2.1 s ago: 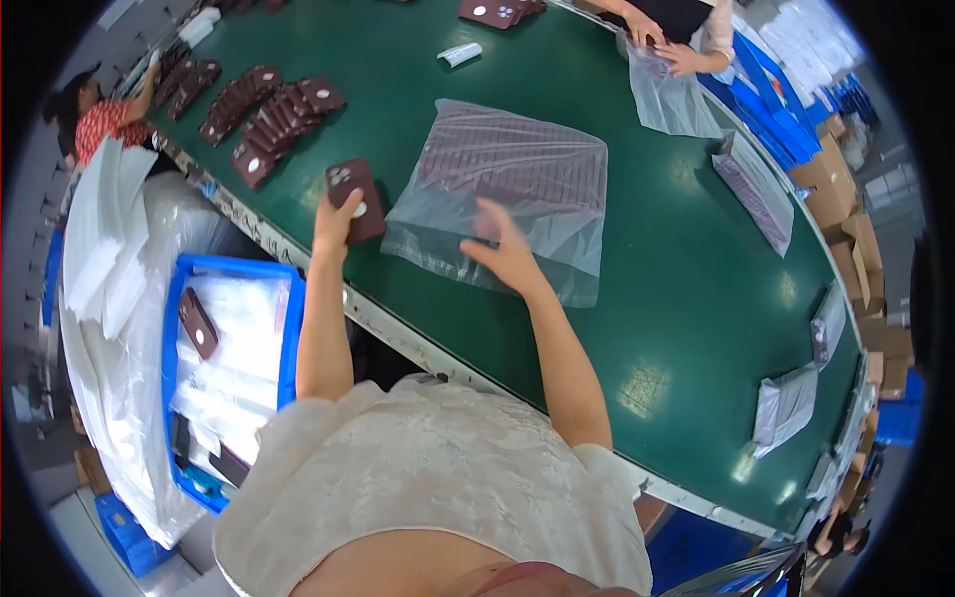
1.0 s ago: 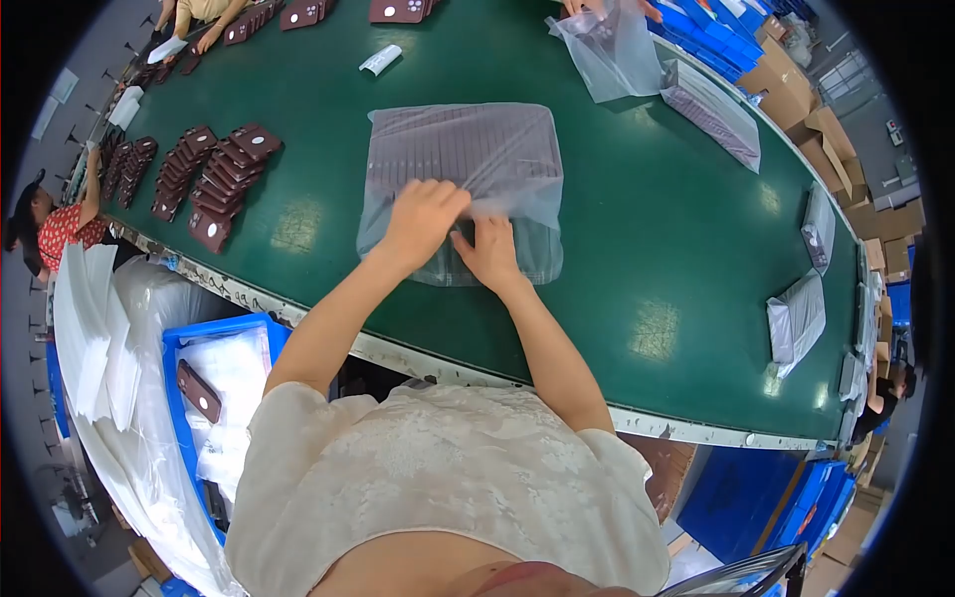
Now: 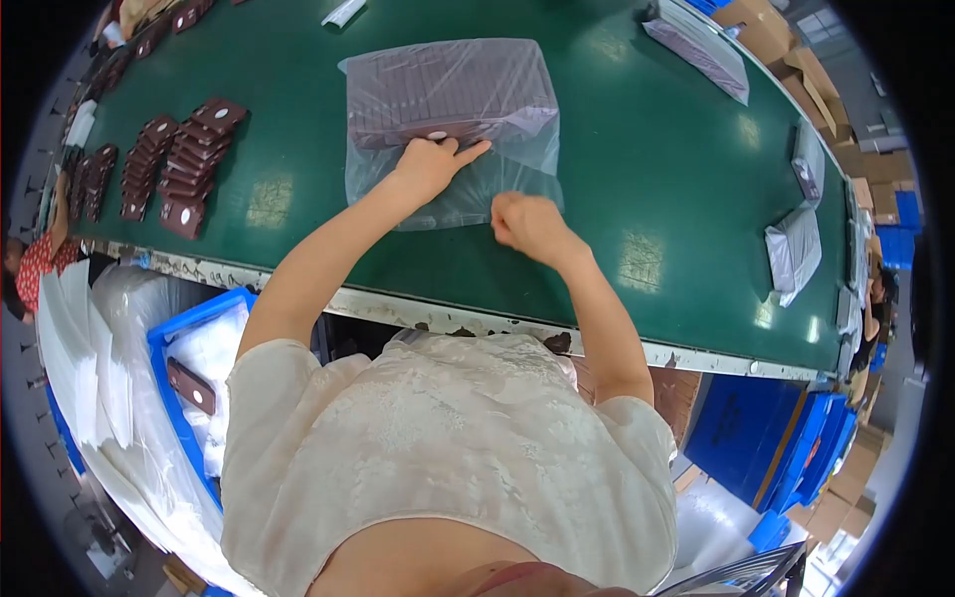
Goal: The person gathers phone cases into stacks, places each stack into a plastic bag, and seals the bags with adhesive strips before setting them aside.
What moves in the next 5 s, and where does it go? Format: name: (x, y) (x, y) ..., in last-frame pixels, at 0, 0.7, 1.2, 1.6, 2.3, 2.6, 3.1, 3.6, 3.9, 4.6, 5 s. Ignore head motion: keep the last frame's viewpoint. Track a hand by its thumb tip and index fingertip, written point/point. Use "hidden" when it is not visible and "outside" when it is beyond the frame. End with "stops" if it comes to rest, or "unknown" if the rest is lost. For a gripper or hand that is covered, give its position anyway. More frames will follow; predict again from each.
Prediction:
clear plastic bag filled with phone cases: (451, 122) (470, 121) (466, 104) (470, 95) (468, 104) (470, 107) (469, 107) (472, 109) (478, 108) (473, 90) (474, 89)
white sticker sheet: (343, 12) (343, 12) (343, 12) (343, 12) (343, 12) outside outside outside (411, 15) stops
small white sticker: hidden hidden hidden hidden hidden hidden hidden hidden (350, 17) (423, 178) (481, 136)
left hand: (444, 159)/(489, 142) (471, 170)/(496, 149) (385, 178)/(409, 154) (360, 116)/(368, 125) (351, 71)/(347, 70) (353, 13)/(342, 8) (349, 15)/(342, 13) (351, 16)/(343, 17) (342, 23)/(341, 23) (373, 200)/(406, 191) (295, 254)/(304, 246)
right hand: (503, 218)/(506, 213) (676, 281)/(685, 269) (591, 121)/(584, 129) (603, 105)/(592, 121) (568, 126)/(565, 134) (566, 129)/(567, 138) (563, 128)/(560, 129) (566, 128)/(563, 130) (593, 123)/(586, 128) (424, 185)/(430, 195) (481, 139)/(495, 149)

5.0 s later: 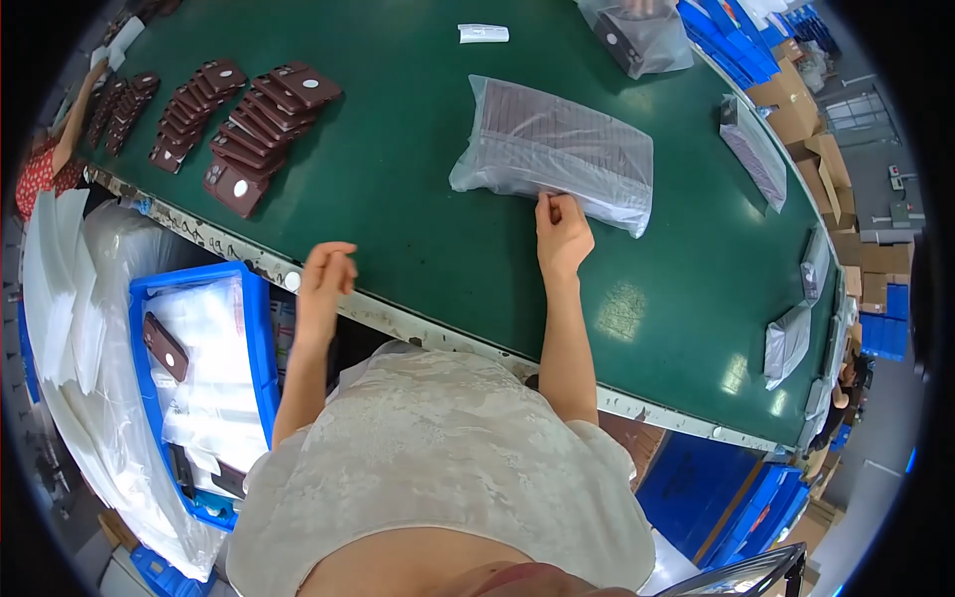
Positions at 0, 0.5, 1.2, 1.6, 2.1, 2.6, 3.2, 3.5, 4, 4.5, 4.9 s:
clear plastic bag filled with phone cases: (558, 152) (580, 212) (664, 243) (716, 281) stops
clear plastic bag: hidden (209, 396) (202, 370) (453, 217) (510, 240) (510, 240) (510, 240) (510, 240) (510, 240) (510, 240) (538, 265)
stack of maroon phone cases: (267, 130) (267, 130) (267, 130) (267, 130) (305, 149) (335, 126) (323, 123) (351, 170) (340, 153) (355, 166) (599, 188)
left hand: (340, 254)/(351, 249) (244, 349)/(232, 350) (164, 350)/(172, 347) (545, 300)/(540, 294) (259, 215)/(253, 212) (313, 127)/(295, 142) (303, 137)/(258, 134) (326, 159)/(295, 176) (331, 179)/(279, 152) (352, 178)/(347, 201) (527, 328)/(542, 305)
right hand: (543, 197)/(553, 210) (542, 176)/(553, 168) (585, 177)/(595, 164) (548, 188)/(542, 148) (368, 104)/(378, 90) (325, 100)/(351, 94) (334, 126)/(354, 80) (352, 159)/(374, 136) (345, 174)/(379, 118) (345, 217)/(361, 141) (649, 213)/(627, 170)

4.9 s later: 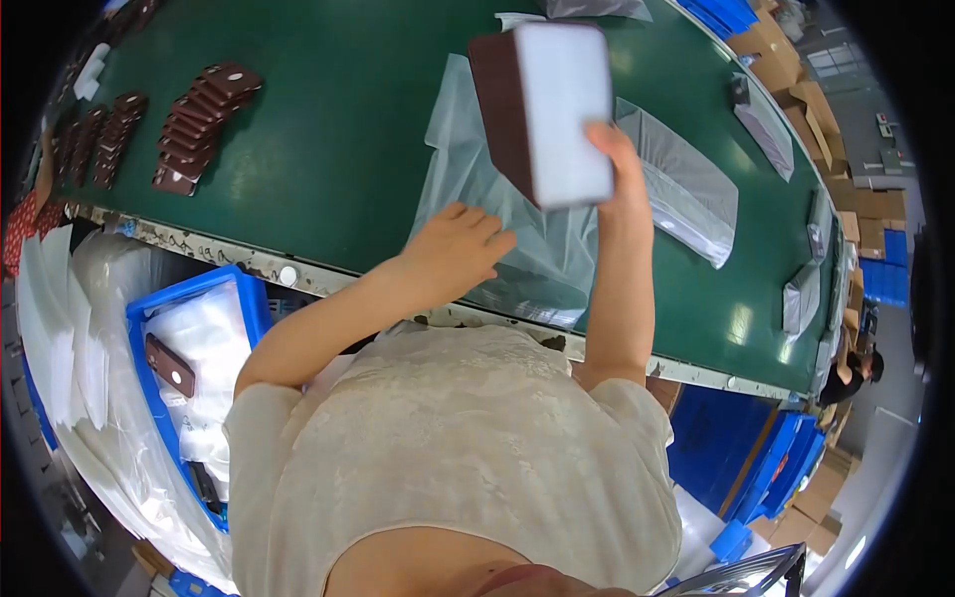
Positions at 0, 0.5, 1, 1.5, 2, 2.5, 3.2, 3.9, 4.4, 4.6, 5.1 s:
clear plastic bag: (500, 201) (488, 155) (496, 155) (459, 139) (395, 166) (421, 151) (436, 160) stops
stack of maroon phone cases: (540, 112) (547, 232) (507, 137) (475, 54) (410, 91) (446, 78) (543, 107) stops
stack of maroon phone cases: (201, 124) (201, 124) (201, 124) (201, 124) (201, 124) (201, 124) (240, 102) (272, 137) (306, 160) (292, 160) (292, 162)
left hand: (489, 265)/(499, 239) (512, 158)/(506, 158) (487, 195)/(478, 176) (353, 256)/(343, 248) (360, 141)/(335, 113) (405, 144)/(400, 117) (197, 123)/(187, 137) (248, 181)/(202, 174) (261, 172)/(245, 177) (245, 176)/(221, 179) (258, 179)/(221, 184)
right hand: (587, 126)/(565, 90) (530, 295)/(569, 214) (483, 182)/(524, 118) (437, 97)/(510, 29) (387, 134)/(424, 74) (425, 139)/(408, 108) (235, 96)/(255, 77) (261, 160)/(268, 112) (277, 163)/(306, 124) (265, 171)/(282, 124) (275, 176)/(288, 120)

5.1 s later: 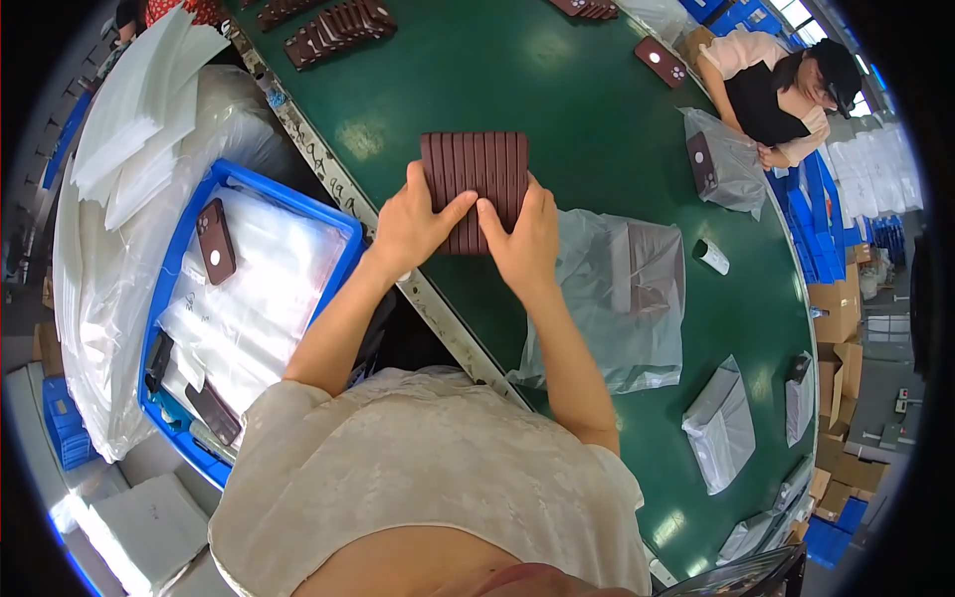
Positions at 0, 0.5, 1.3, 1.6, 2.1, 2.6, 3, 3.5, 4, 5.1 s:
clear plastic bag: (609, 301) (609, 301) (609, 301) (626, 320) (643, 318) (626, 313) (627, 307) (553, 234) (571, 239) (571, 239)
stack of maroon phone cases: (475, 190) (494, 187) (601, 261) (649, 429) (606, 376) (615, 281) (621, 284) (531, 189) (559, 204) (559, 204)
small stack of maroon phone cases: (370, 19) (370, 19) (370, 19) (370, 19) (370, 19) (370, 19) (370, 19) (370, 19) (370, 19) (585, 306)
left hand: (472, 193)/(428, 162) (425, 179)/(438, 171) (541, 284)/(537, 264) (586, 388)/(597, 373) (627, 371)/(630, 365) (589, 352)/(581, 343) (585, 281)/(581, 294) (471, 196)/(464, 190) (474, 88)/(466, 93) (571, 259)/(583, 265)
right hand: (486, 203)/(526, 171) (573, 181)/(548, 168) (653, 322)/(645, 247) (673, 470)/(684, 415) (610, 393)/(663, 351) (604, 303)/(662, 283) (614, 309)/(667, 288) (502, 218)/(502, 199) (485, 327)/(488, 293) (598, 330)/(653, 322)

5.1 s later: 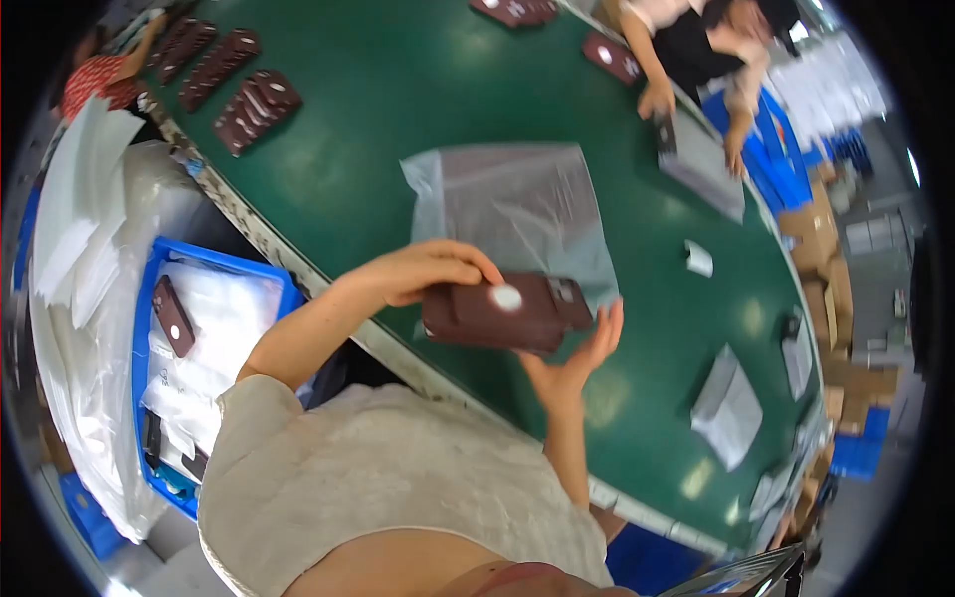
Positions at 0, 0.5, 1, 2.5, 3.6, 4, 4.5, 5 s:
clear plastic bag: (510, 224) (510, 224) (510, 224) (517, 255) (508, 259) (513, 261) (508, 257) (480, 227)
small stack of maroon phone cases: (504, 310) (564, 372) (568, 373) (460, 306) (440, 267) (441, 242) (441, 168) (441, 168)
left hand: (476, 268)/(493, 269) (557, 326)/(569, 337) (566, 331)/(563, 335) (431, 321)/(432, 315) (439, 335)/(428, 330) (455, 197)/(449, 190) (420, 318)/(405, 314) (360, 272)/(359, 264)
right hand: (525, 332)/(578, 314) (563, 395)/(620, 368) (565, 394)/(595, 376) (451, 349)/(484, 328) (443, 325)/(468, 309) (460, 307)/(475, 304) (436, 296)/(422, 275) (440, 264)/(438, 239)

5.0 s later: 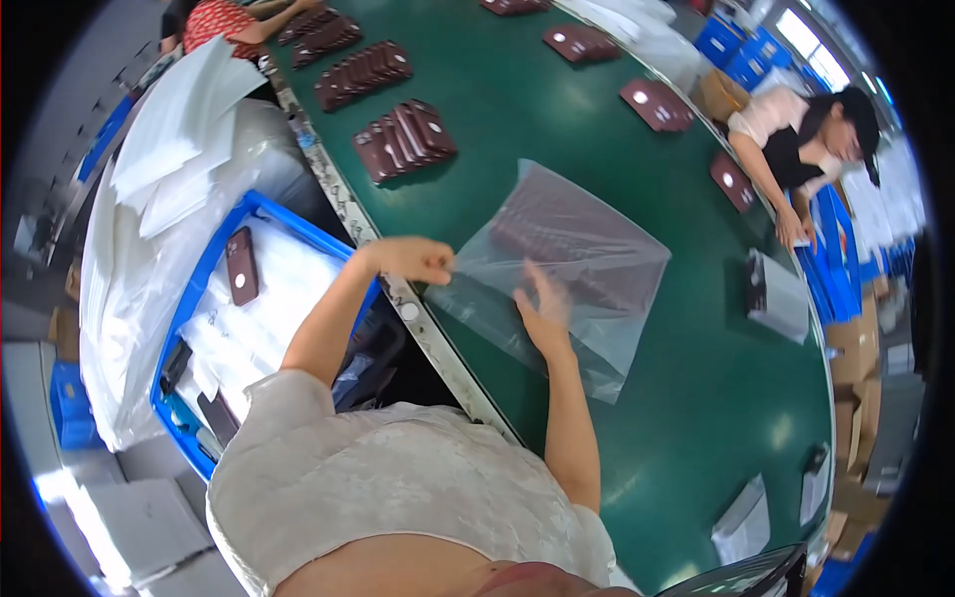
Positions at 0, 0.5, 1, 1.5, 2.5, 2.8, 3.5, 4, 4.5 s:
clear plastic bag: (555, 276) (564, 274) (572, 278) (585, 290) (588, 297) (586, 301) (592, 309) (610, 319) (645, 326)
stack of maroon phone cases: (619, 269) (619, 269) (619, 269) (619, 269) (619, 269) (619, 269) (663, 310) (672, 328) (699, 357)
stack of maroon phone cases: (564, 239) (564, 239) (564, 239) (564, 239) (564, 239) (564, 239) (595, 249) (591, 255) (616, 280)
small stack of maroon phone cases: (522, 213) (522, 213) (522, 213) (522, 213) (522, 213) (522, 213) (548, 219) (548, 227) (578, 254)
maroon phone case: (430, 127) (437, 134) (526, 384) (592, 302) (593, 310) (587, 306) (601, 323) hidden hidden
thin clear adhesive backing strip: hidden hidden hidden hidden hidden (574, 390) (660, 555) hidden hidden
left hand: (443, 280)/(444, 273) (444, 126)/(426, 113) (499, 346)/(516, 345) (552, 284)/(577, 279) (557, 314)/(582, 314) (556, 314)/(581, 317) (557, 320)/(589, 327) (575, 348)/(600, 347) (583, 344)/(600, 346)
right hand: (518, 294)/(522, 272) (523, 296)/(526, 277) (552, 319)/(549, 300) (577, 346)/(588, 332) (597, 370)/(601, 364) (573, 393)/(581, 388) (636, 589)/(632, 590) (657, 458)/(666, 440) (710, 395)/(700, 396)

